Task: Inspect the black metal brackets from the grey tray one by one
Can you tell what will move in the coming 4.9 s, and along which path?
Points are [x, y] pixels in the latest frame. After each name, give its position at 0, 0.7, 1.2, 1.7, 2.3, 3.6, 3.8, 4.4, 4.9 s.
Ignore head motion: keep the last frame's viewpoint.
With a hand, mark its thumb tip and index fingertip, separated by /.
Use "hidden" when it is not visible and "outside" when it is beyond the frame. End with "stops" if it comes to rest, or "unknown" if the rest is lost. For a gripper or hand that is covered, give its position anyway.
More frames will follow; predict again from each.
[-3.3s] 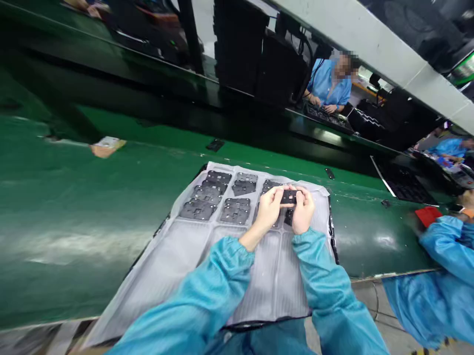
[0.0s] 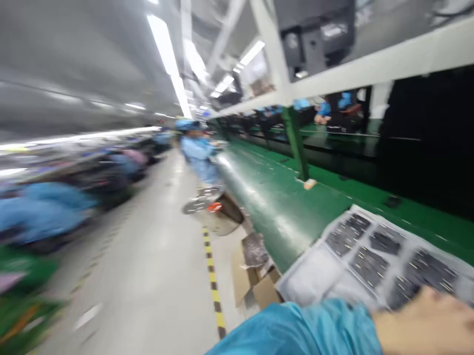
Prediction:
black metal bracket: hidden [457, 294] [462, 295] [408, 275] [407, 298] [408, 294] [414, 302] [416, 294] [403, 291]

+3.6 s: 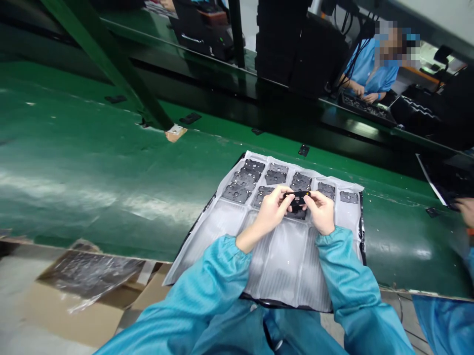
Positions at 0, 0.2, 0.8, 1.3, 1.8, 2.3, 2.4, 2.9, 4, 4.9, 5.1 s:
black metal bracket: [296, 198] [300, 200] [300, 195] [294, 198] [291, 198] [293, 197] [293, 197] [292, 198] [294, 199] [298, 201] [344, 209]
right hand: [305, 197]/[303, 196] [309, 196]/[306, 196] [311, 194]/[309, 193] [304, 198]/[303, 196] [300, 199]/[299, 198] [301, 198]/[301, 197] [302, 198]/[301, 197] [302, 198]/[301, 197] [304, 196]/[302, 195] [312, 193]/[309, 192] [348, 202]/[345, 202]

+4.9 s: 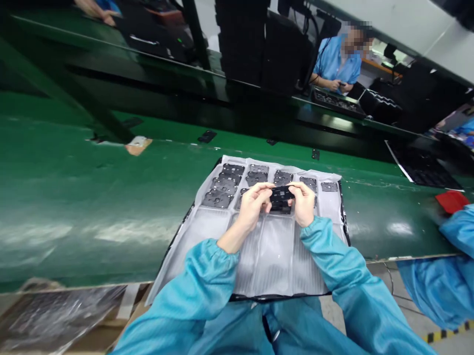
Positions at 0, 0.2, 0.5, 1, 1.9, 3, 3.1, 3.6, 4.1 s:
black metal bracket: [281, 195] [327, 197] stops
black metal bracket: [272, 142] [272, 142] [272, 142] [276, 141] [281, 191] [278, 194] [279, 194] [292, 185] [285, 190]
left hand: [272, 191]/[272, 188] [272, 190]/[273, 192] [284, 198]/[285, 201] [281, 194]/[280, 199] [279, 193]/[276, 192] [270, 191]/[271, 191] [271, 192]/[271, 191] [276, 201]/[275, 183] [272, 194]/[274, 183]
right hand: [294, 186]/[291, 186] [329, 190]/[327, 190] [319, 161]/[319, 163] [274, 146]/[282, 140] [289, 187]/[286, 186] [285, 194]/[283, 193] [286, 194]/[283, 193] [299, 185]/[297, 185] [292, 188]/[291, 188]

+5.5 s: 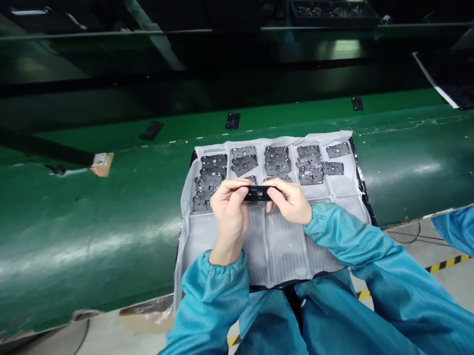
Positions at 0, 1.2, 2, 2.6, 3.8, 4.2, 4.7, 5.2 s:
black metal bracket: [257, 193] [355, 176] [338, 164] [341, 160] [346, 163] stops
black metal bracket: [233, 120] [233, 120] [233, 120] [233, 120] [270, 132] [257, 174] stops
left hand: [247, 188]/[246, 190] [203, 274]/[203, 264] [213, 273]/[221, 276] [219, 264]/[222, 263] unknown
right hand: [269, 191]/[259, 189] [370, 178]/[370, 168] [337, 174]/[334, 160] [336, 172]/[332, 157] [267, 134]/[267, 125] [258, 175]/[258, 168] [267, 170]/[258, 167] [266, 170]/[262, 164]

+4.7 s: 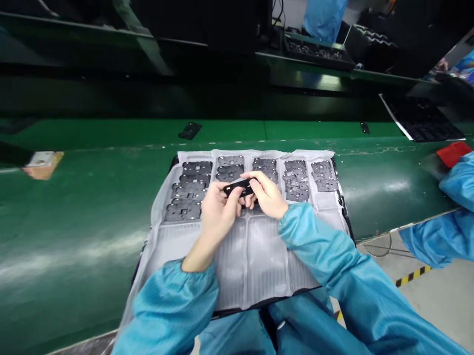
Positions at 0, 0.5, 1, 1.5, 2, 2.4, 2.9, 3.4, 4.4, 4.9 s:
black metal bracket: [239, 187] [235, 187] [222, 192] [223, 194] [222, 198] [225, 196] [227, 197] [207, 191] [219, 200] [208, 204]
left hand: [241, 190]/[233, 189] [241, 189]/[232, 193] [242, 190]/[234, 195] [243, 190]/[235, 195] [245, 191]/[238, 195] [244, 191]/[237, 195] [245, 191]/[237, 195] [230, 184]/[225, 189] [245, 190]/[242, 189] [226, 184]/[234, 181]
right hand: [251, 182]/[242, 179] [250, 182]/[246, 176] [251, 180]/[249, 182] [255, 182]/[250, 182] [258, 180]/[252, 183] [258, 182]/[250, 181] [258, 184]/[250, 182] [275, 165]/[279, 158] [256, 178]/[257, 177] [248, 184]/[252, 181]

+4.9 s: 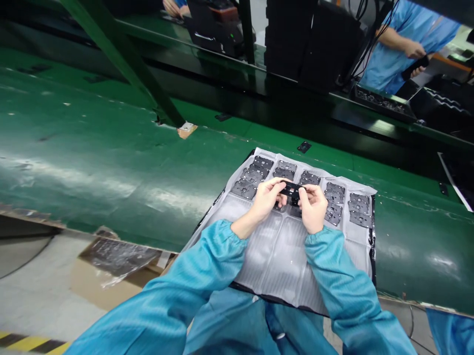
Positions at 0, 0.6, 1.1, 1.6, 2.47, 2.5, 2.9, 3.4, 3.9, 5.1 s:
black metal bracket: [291, 192] [290, 192] [293, 192] [291, 195] [293, 192] [293, 192] [292, 192] [286, 194] [294, 197] [359, 226]
left hand: [287, 184]/[290, 184] [284, 185]/[289, 185] [286, 186]/[289, 184] [284, 190]/[287, 186] [288, 184]/[288, 182] [287, 184]/[288, 182] [287, 185]/[288, 182] [280, 186]/[282, 184] [288, 191]/[289, 186] [294, 198]/[294, 195]
right hand: [302, 190]/[303, 189] [296, 194]/[299, 193] [298, 193]/[300, 194] [295, 196]/[294, 197] [296, 192]/[298, 191] [296, 192]/[298, 191] [296, 192]/[297, 191] [296, 193]/[292, 193] [307, 194]/[301, 192] [372, 227]/[372, 221]

